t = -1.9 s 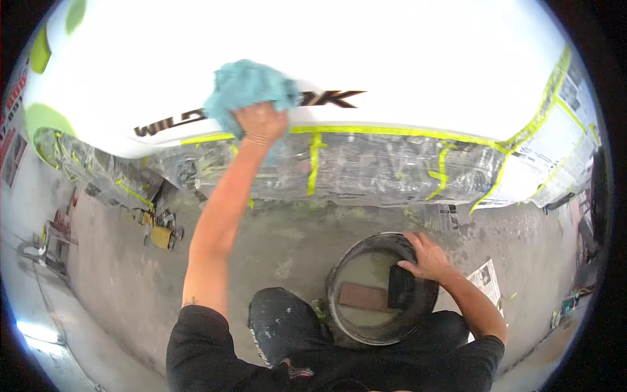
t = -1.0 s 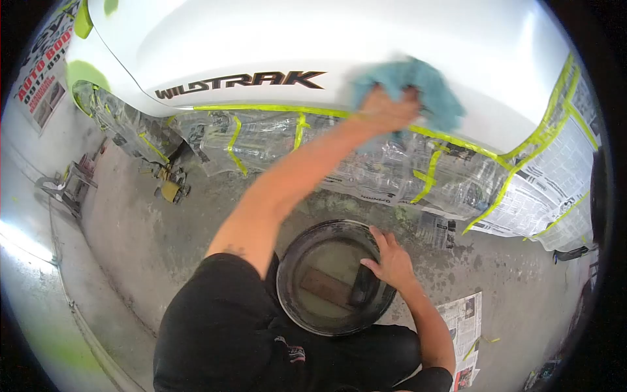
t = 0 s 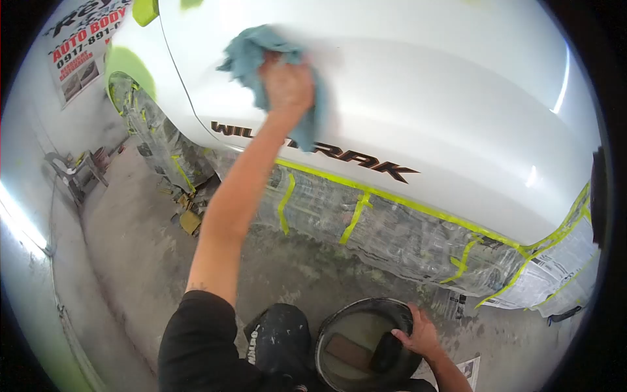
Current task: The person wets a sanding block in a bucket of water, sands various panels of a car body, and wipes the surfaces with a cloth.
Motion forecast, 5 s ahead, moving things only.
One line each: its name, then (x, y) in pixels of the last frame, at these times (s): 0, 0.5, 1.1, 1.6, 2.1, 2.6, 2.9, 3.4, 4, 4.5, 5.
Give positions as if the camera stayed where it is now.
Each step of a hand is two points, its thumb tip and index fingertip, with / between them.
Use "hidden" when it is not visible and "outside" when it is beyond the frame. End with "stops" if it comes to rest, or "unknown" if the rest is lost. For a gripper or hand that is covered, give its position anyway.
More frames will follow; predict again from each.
teal wiping cloth: (274, 76) (543, 141) (555, 215) hidden outside (181, 66) (199, 107) (441, 85) (538, 192) (273, 77) (186, 139)
left hand: (303, 64)/(292, 57) (554, 161)/(551, 146) (555, 234)/(547, 226) unknown

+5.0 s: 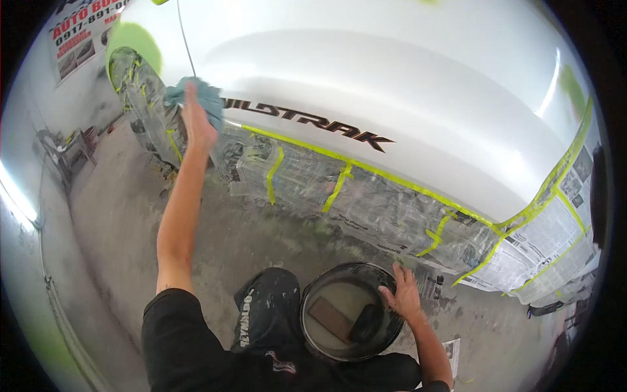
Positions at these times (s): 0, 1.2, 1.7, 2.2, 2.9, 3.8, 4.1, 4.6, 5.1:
teal wiping cloth: (196, 103) (381, 271) (363, 321) (383, 280) (368, 300) (393, 285) (441, 278) (330, 264) (311, 103)
left hand: (192, 88)/(207, 85) (381, 262)/(391, 261) (376, 341)/(362, 338) (387, 297)/(380, 296) (361, 294)/(375, 285) (387, 272)/(390, 281) (385, 261)/(388, 263) (325, 243)/(354, 238) (351, 116)/(316, 89)
right hand: (381, 287)/(397, 262) (389, 294)/(396, 270) (379, 305)/(378, 297) (391, 298)/(400, 278) (362, 306)/(365, 294) (414, 281)/(411, 281) (455, 257)/(455, 264) (338, 283)/(347, 259) (396, 256)/(400, 254)

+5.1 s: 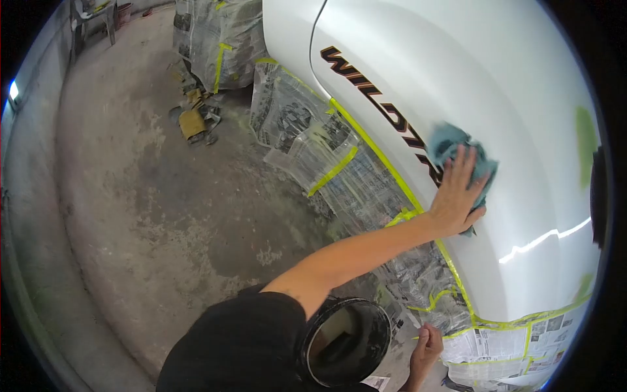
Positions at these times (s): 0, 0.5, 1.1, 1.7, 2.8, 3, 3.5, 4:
teal wiping cloth: (460, 167) (338, 63) (497, 62) hidden hidden hidden hidden hidden
left hand: (483, 212)/(480, 165) (365, 64)/(340, 37) (518, 93)/(507, 41) unknown
right hand: (427, 330)/(426, 327) (416, 324)/(417, 322) (407, 332)/(411, 327) (421, 365)/(426, 357) (414, 353)/(412, 354) (396, 379)/(397, 372) outside unknown

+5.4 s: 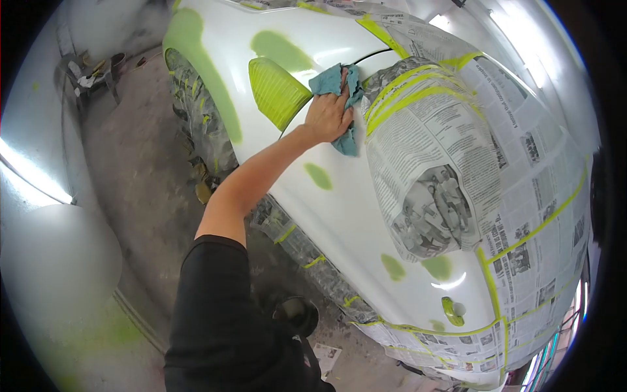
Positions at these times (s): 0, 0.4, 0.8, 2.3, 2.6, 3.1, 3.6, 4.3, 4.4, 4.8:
teal wiping cloth: (338, 98) (365, 62) (324, 87) hidden (426, 279) (369, 220) (300, 199) (322, 223) (295, 193) (316, 126)
left hand: (349, 111)/(348, 88) (364, 77)/(377, 64) (343, 122)/(337, 110) unknown

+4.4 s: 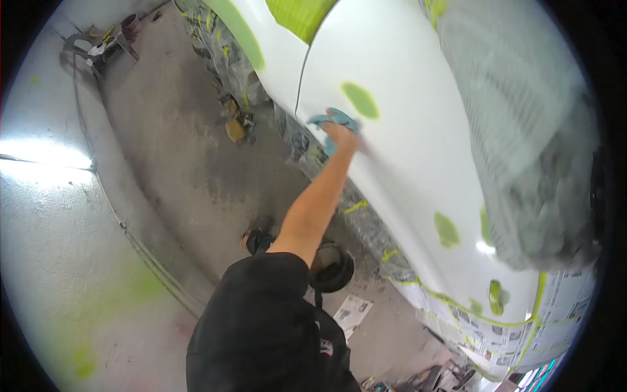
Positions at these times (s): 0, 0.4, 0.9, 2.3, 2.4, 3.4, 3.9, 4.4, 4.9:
teal wiping cloth: (333, 125) (352, 30) (425, 119) (492, 313) (483, 307) (499, 294) (502, 322) (507, 300) (478, 257)
left hand: (330, 115)/(333, 116) (394, 34)/(355, 13) (430, 92)/(423, 56) (479, 316)/(488, 322) (471, 307)/(480, 315) (486, 295)/(495, 303) (499, 322)/(502, 329) (504, 298)/(503, 298) (466, 264)/(475, 263)
right hand: (346, 348)/(344, 352) (345, 334)/(341, 337) (330, 340)/(330, 342) (315, 339)/(310, 339) (317, 341)/(312, 339) (312, 343)/(307, 343) (313, 345)/(308, 344) (309, 336)/(304, 336) (297, 336)/(291, 335)

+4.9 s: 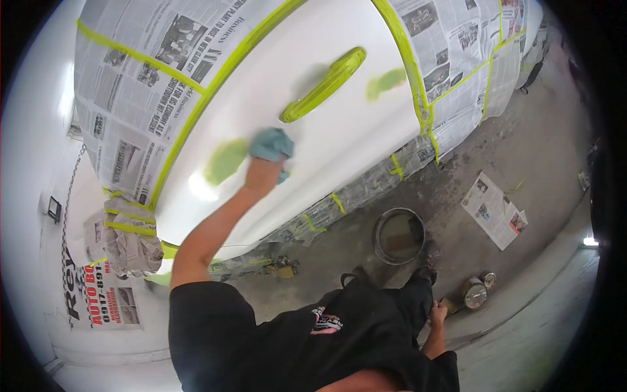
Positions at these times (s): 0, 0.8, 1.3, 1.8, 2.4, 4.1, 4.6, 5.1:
teal wiping cloth: (271, 150) (300, 147) (260, 128) (334, 99) (253, 164) (293, 172) (274, 214) (184, 241)
left hand: (283, 160)/(285, 143) (298, 162)/(298, 150) (272, 144)/(269, 125) (349, 108)/(333, 92) (272, 166)/(255, 147) (278, 187)/(282, 174) (264, 222)/(267, 210) (176, 230)/(176, 239)
right hand: (435, 301)/(433, 306) (450, 310)/(448, 315) (448, 282)/(444, 288) (452, 305)/(449, 309) (445, 295)/(443, 301) (455, 283)/(460, 285) (428, 280)/(435, 282) (380, 274)/(389, 275)

